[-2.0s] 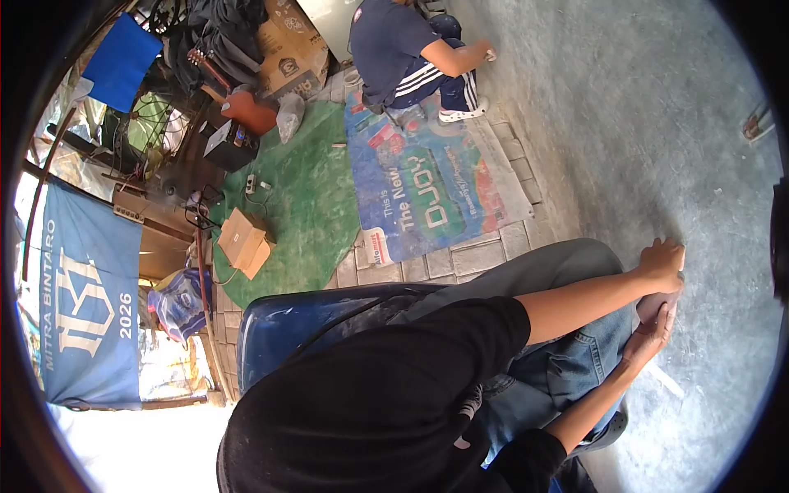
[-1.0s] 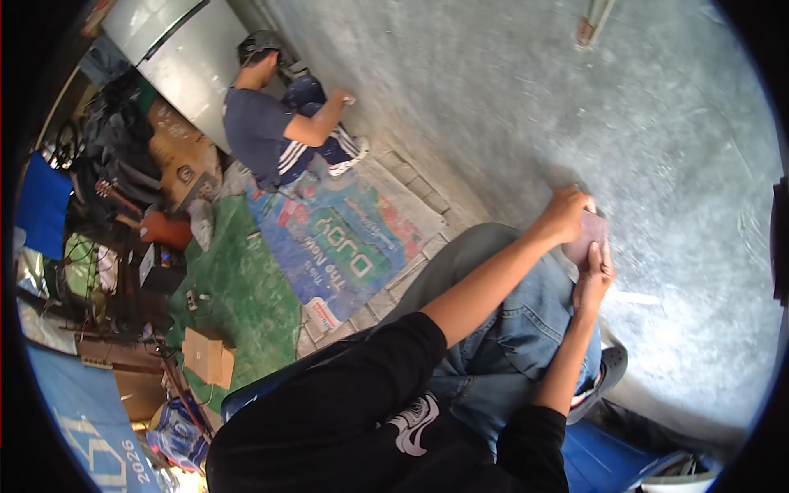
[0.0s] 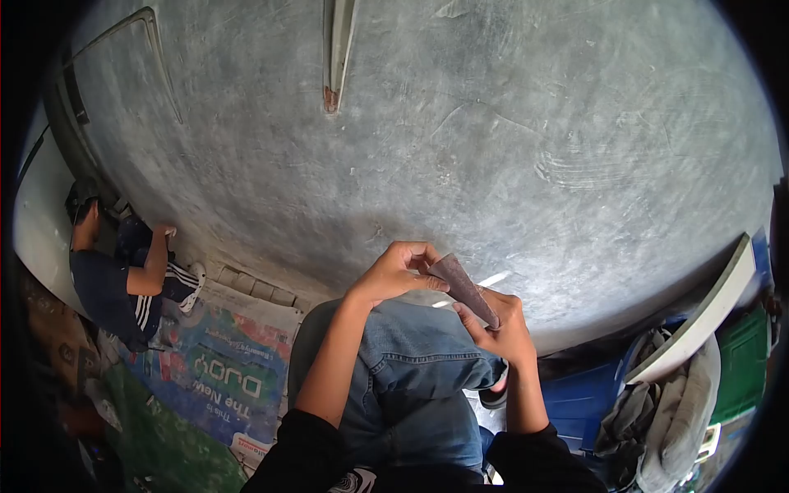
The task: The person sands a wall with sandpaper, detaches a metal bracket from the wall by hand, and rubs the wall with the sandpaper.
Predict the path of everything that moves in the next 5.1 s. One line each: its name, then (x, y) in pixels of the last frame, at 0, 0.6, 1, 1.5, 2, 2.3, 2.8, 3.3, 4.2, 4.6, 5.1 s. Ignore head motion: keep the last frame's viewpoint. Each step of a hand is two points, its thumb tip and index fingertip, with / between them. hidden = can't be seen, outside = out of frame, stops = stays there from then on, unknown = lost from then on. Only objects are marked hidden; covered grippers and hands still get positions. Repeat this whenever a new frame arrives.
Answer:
folded sheet of sandpaper: (464, 290) (586, 210) (565, 192) (571, 181) (561, 185) (562, 181) (581, 171) (586, 164) (605, 170) (607, 192) (669, 219)
left hand: (444, 289)/(441, 273) (441, 259)/(440, 252) (438, 263)/(438, 258) (437, 267)/(440, 263) (439, 270)/(441, 266) (439, 270)/(443, 268) (438, 267)/(441, 264) (436, 269)/(439, 265) (429, 240)/(432, 242) (441, 249)/(443, 249) (440, 249)/(442, 249)
right hand: (461, 309)/(459, 282) (570, 244)/(578, 200) (545, 214)/(543, 181) (561, 206)/(549, 173) (557, 210)/(542, 180) (556, 209)/(540, 180) (567, 199)/(555, 169) (566, 190)/(562, 162) (572, 204)/(568, 168) (594, 228)/(592, 186) (648, 236)/(671, 199)

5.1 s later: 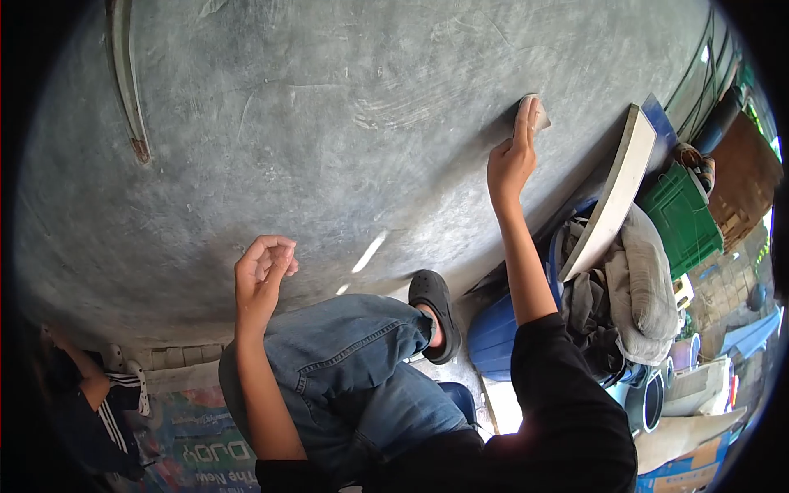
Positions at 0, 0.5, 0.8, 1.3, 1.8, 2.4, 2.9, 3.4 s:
folded sheet of sandpaper: (534, 115) (492, 118) (492, 121) (551, 149) (541, 169) (543, 179) (335, 210) (231, 270)
left hand: (289, 248)/(292, 246) (287, 249)/(293, 248) (279, 247)/(286, 246) (284, 247)/(290, 245) (281, 252)/(284, 249) (309, 265)/(311, 259) (296, 253)/(310, 254) (214, 290)/(206, 270)
right hand: (516, 140)/(528, 95) (481, 156)/(474, 109) (490, 156)/(480, 111) (533, 165)/(554, 137) (534, 180)/(552, 159) (536, 183)/(545, 173) (379, 254)/(339, 215) (262, 319)/(228, 281)

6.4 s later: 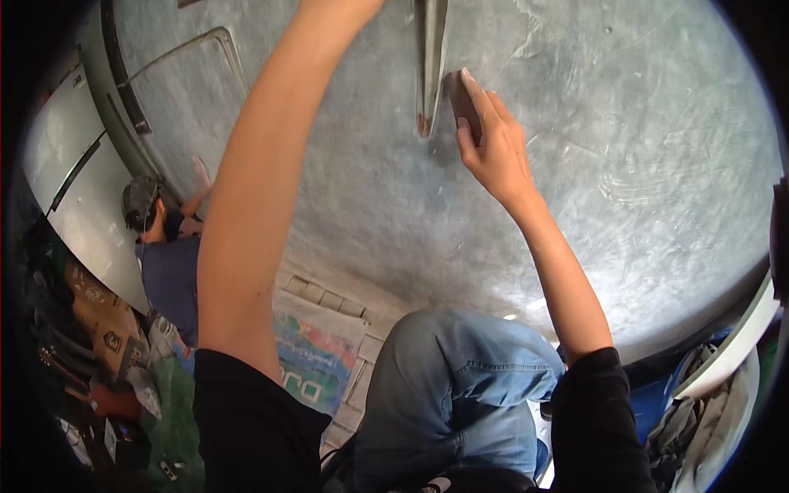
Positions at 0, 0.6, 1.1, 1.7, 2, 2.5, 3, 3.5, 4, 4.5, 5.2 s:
folded sheet of sandpaper: (464, 107) (454, 99) (449, 112) (444, 121) (475, 111) (454, 103) (504, 127) (511, 150) (504, 176) (503, 191) (511, 201)
left hand: outside outside outside outside outside outside outside (535, 152)/(509, 124) (507, 173)/(499, 133) (489, 191)/(480, 180) (496, 205)/(486, 189)
right hand: (475, 116)/(479, 61) (464, 124)/(470, 72) (455, 142)/(461, 92) (445, 149)/(451, 103) (464, 128)/(483, 83) (458, 126)/(469, 85) (497, 141)/(525, 106) (506, 175)/(539, 126) (513, 161)/(518, 140) (501, 162)/(503, 164) (514, 165)/(512, 170)

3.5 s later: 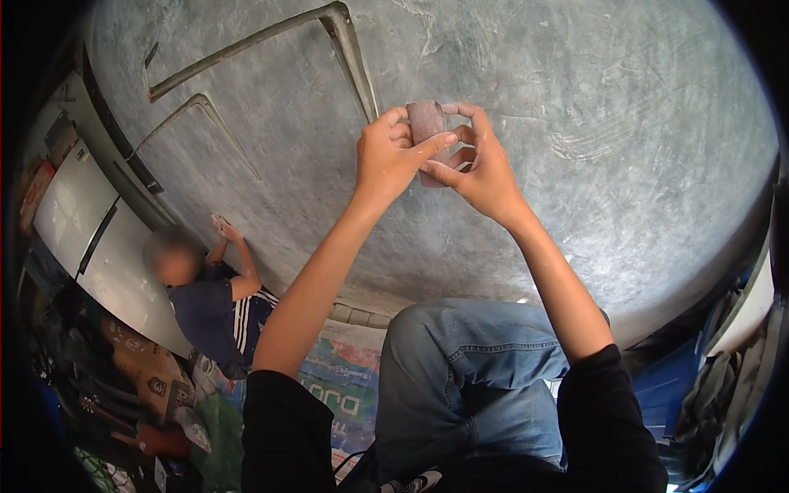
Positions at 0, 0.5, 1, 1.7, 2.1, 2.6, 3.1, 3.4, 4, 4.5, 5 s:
folded sheet of sandpaper: (429, 141) (435, 165) (433, 179) (441, 186) (432, 156) (403, 127) (387, 121) (391, 103) (405, 195) (432, 240) (444, 291)
left hand: (448, 135)/(426, 118) (438, 161)/(428, 128) (419, 182)/(412, 175) (430, 192)/(421, 181) (422, 170)/(419, 163) (401, 152)/(398, 148) (390, 173)/(381, 162) (391, 188)/(381, 177) (391, 196)/(402, 184) (421, 246)/(429, 227) (428, 302)/(436, 265)
right hand: (428, 164)/(450, 111) (432, 149)/(437, 130) (422, 154)/(428, 155) (429, 153)/(434, 158) (419, 141)/(421, 147) (395, 127)/(405, 126) (381, 115)/(392, 104) (381, 100)/(393, 92) (400, 194)/(408, 179) (512, 288)/(526, 241) unknown

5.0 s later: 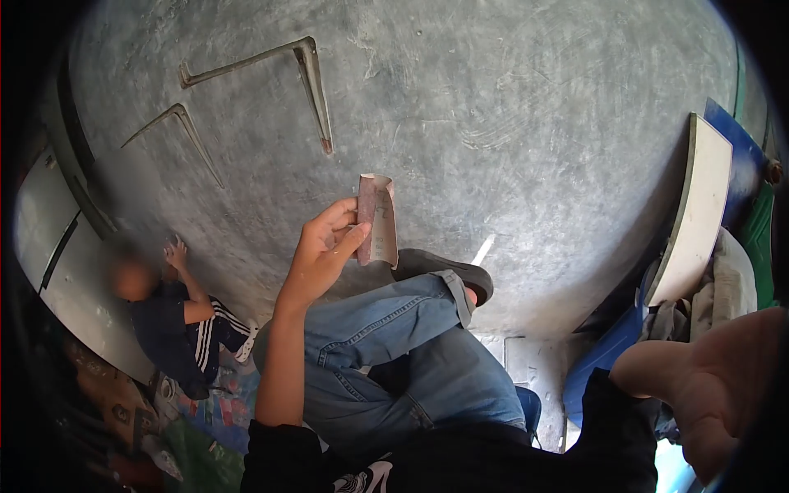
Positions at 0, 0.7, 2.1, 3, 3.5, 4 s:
folded sheet of sandpaper: (377, 221) (402, 224) (363, 132) (335, 97) (327, 95) (333, 82)
left hand: (366, 225)/(371, 206) (392, 226)/(401, 213) (348, 176)/(337, 166) (288, 376)/(295, 367) (272, 345)/(285, 327) (328, 288)/(334, 284)

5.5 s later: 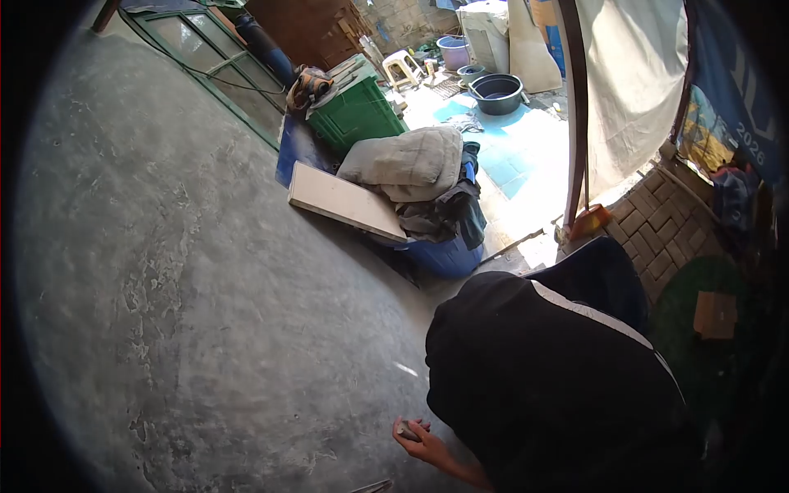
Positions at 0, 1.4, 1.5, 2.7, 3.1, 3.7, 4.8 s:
folded sheet of sandpaper: (408, 431) (448, 442) (454, 444) (360, 476) (357, 470) (353, 470) (362, 466)
left hand: (409, 422)/(399, 419) (449, 436)/(438, 434) (454, 439)/(450, 433) unknown
right hand: (408, 423)/(412, 421) (493, 409)/(484, 406) (484, 407)/(480, 405) (365, 476)/(360, 473) (363, 474)/(354, 475) (353, 478)/(349, 476) (366, 473)/(352, 473)

